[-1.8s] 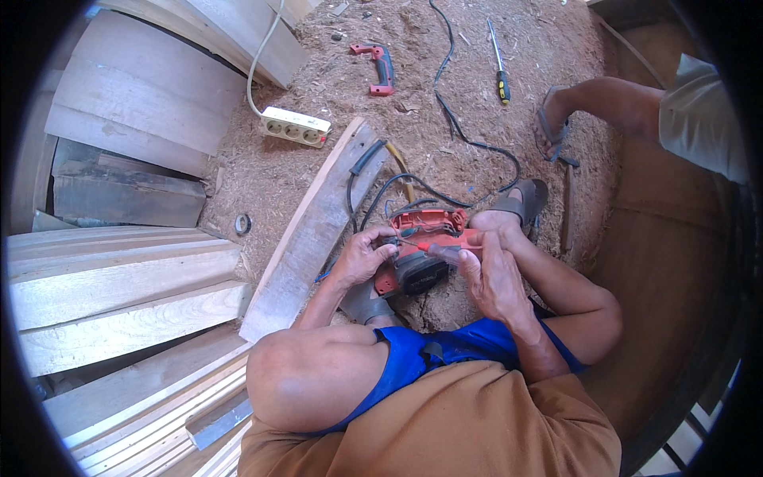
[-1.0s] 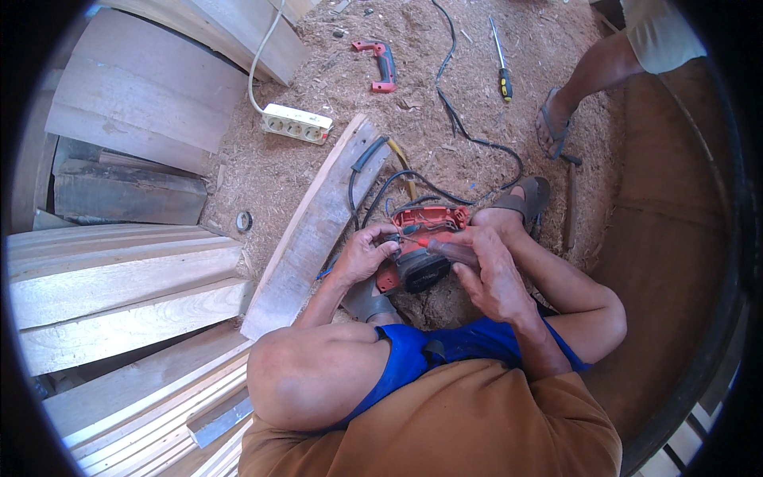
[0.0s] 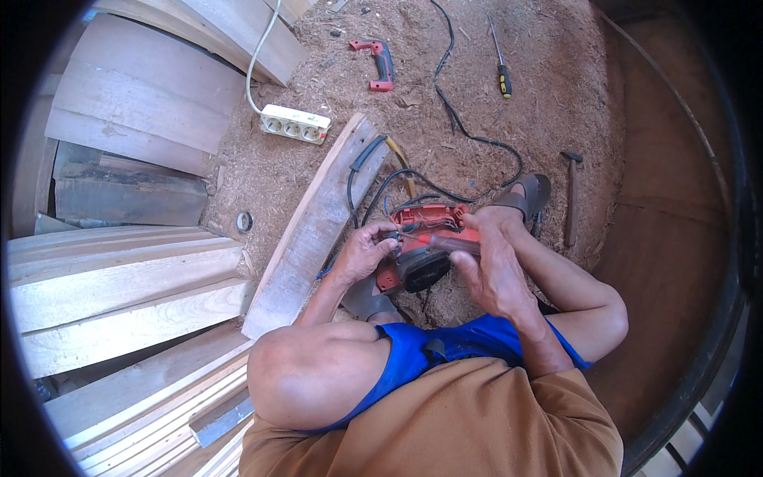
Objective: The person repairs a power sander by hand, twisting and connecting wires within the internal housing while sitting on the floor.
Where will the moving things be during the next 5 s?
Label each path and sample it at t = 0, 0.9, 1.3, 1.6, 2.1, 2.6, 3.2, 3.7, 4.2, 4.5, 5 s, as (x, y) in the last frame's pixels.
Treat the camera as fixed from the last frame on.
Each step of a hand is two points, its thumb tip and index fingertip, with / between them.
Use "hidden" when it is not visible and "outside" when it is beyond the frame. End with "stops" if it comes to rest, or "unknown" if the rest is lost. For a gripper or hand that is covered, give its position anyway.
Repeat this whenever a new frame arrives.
screwdriver with red and clear handle: (441, 242) (437, 242) (461, 223) (489, 174) (483, 173) stops
long black power cord with exposed wires: (444, 192) (444, 192) (444, 192) (444, 192) (444, 192) (438, 189) (402, 173) (429, 181) (437, 188) (440, 188) (430, 184)
right hand: (463, 252)/(462, 233) (457, 262)/(447, 243) (486, 238)/(481, 218) (505, 184)/(506, 172) (443, 208)/(440, 199) (410, 223)/(402, 212) (411, 191)/(405, 186) (431, 171)/(425, 163) (444, 169)/(442, 160) (450, 161)/(446, 154) (435, 173)/(434, 163)

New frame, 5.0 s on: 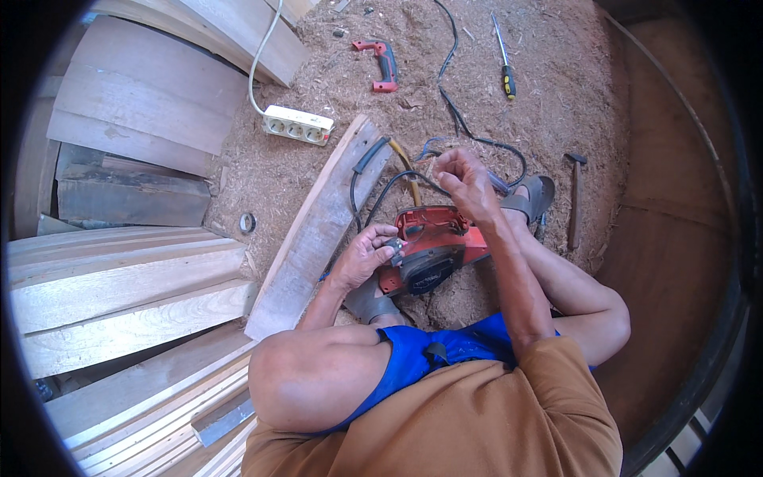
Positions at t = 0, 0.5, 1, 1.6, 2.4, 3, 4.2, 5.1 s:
left hand: (394, 249)/(396, 231) (392, 253)/(394, 237) (390, 251)/(395, 236) (393, 250)/(397, 237) (400, 248)/(402, 235) (363, 215)/(369, 210) (397, 212)/(396, 211) (405, 214)/(399, 207)
right hand: (439, 175)/(437, 165) (440, 190)/(436, 185) (438, 202)/(440, 203) (432, 209)/(436, 211) (403, 266)/(412, 240) (446, 226)/(450, 204) (457, 214)/(461, 196) (457, 214)/(461, 194)

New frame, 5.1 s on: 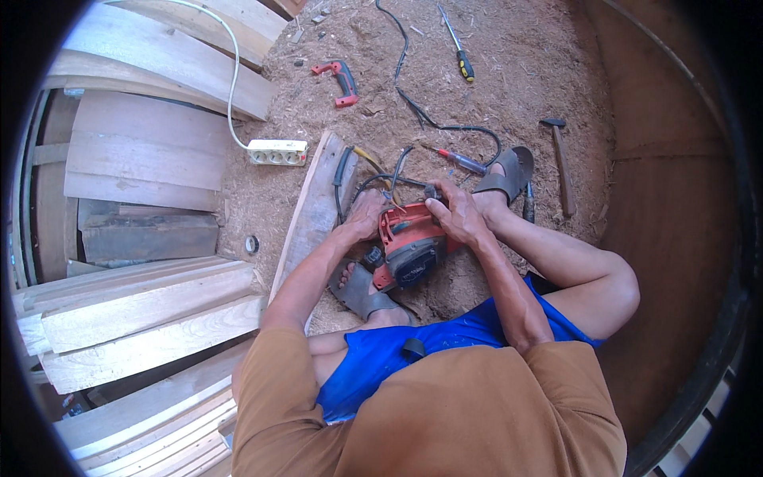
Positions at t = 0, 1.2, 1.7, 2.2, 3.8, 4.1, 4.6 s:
red and black power sander: (412, 242) (416, 241) (414, 245) (414, 257) (394, 241) stops
left hand: (392, 213)/(387, 207) (393, 223)/(392, 207) (375, 180)/(376, 180) (332, 152)/(324, 153) (371, 230)/(374, 234) (371, 228)/(375, 233) (296, 223)/(294, 230)
right hand: (430, 202)/(434, 183) (433, 200)/(437, 183) (427, 200)/(428, 182) (414, 209)/(422, 183) (378, 234)/(375, 225) (381, 226)/(381, 221) (390, 211)/(389, 216)

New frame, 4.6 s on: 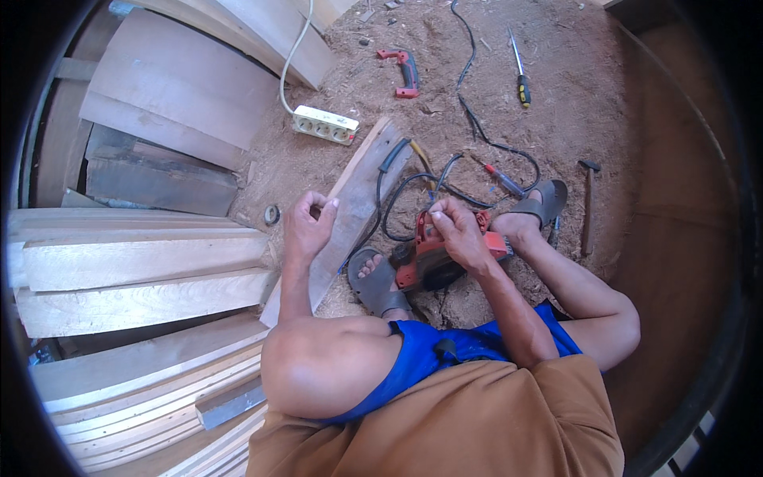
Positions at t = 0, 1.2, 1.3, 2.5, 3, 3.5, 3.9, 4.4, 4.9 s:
left hand: (333, 203)/(328, 210) (337, 283)/(345, 268) (335, 278)/(339, 269) (369, 228)/(370, 231) stops
right hand: (434, 214)/(431, 219) (454, 209)/(451, 211) (465, 203)/(463, 203) (430, 266)/(430, 263) stops

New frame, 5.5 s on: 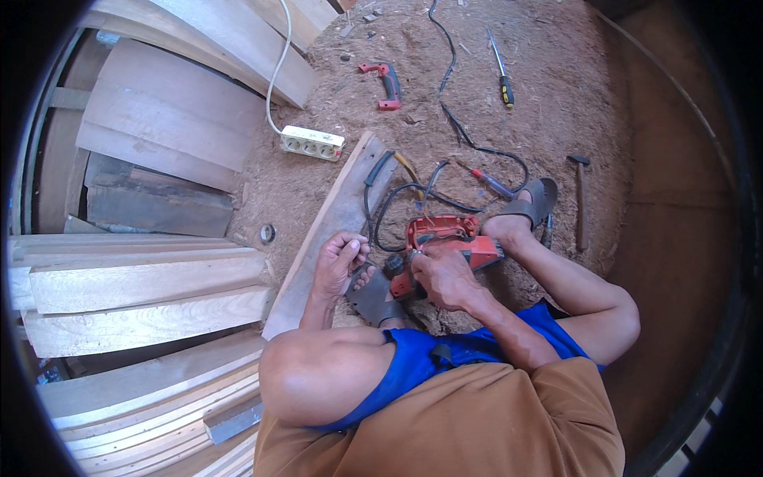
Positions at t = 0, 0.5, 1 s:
left hand: (356, 241)/(361, 240) (360, 239)/(365, 239) (398, 247)/(397, 251)
right hand: (421, 276)/(422, 271) (422, 260)/(423, 260) (420, 249)/(416, 248)

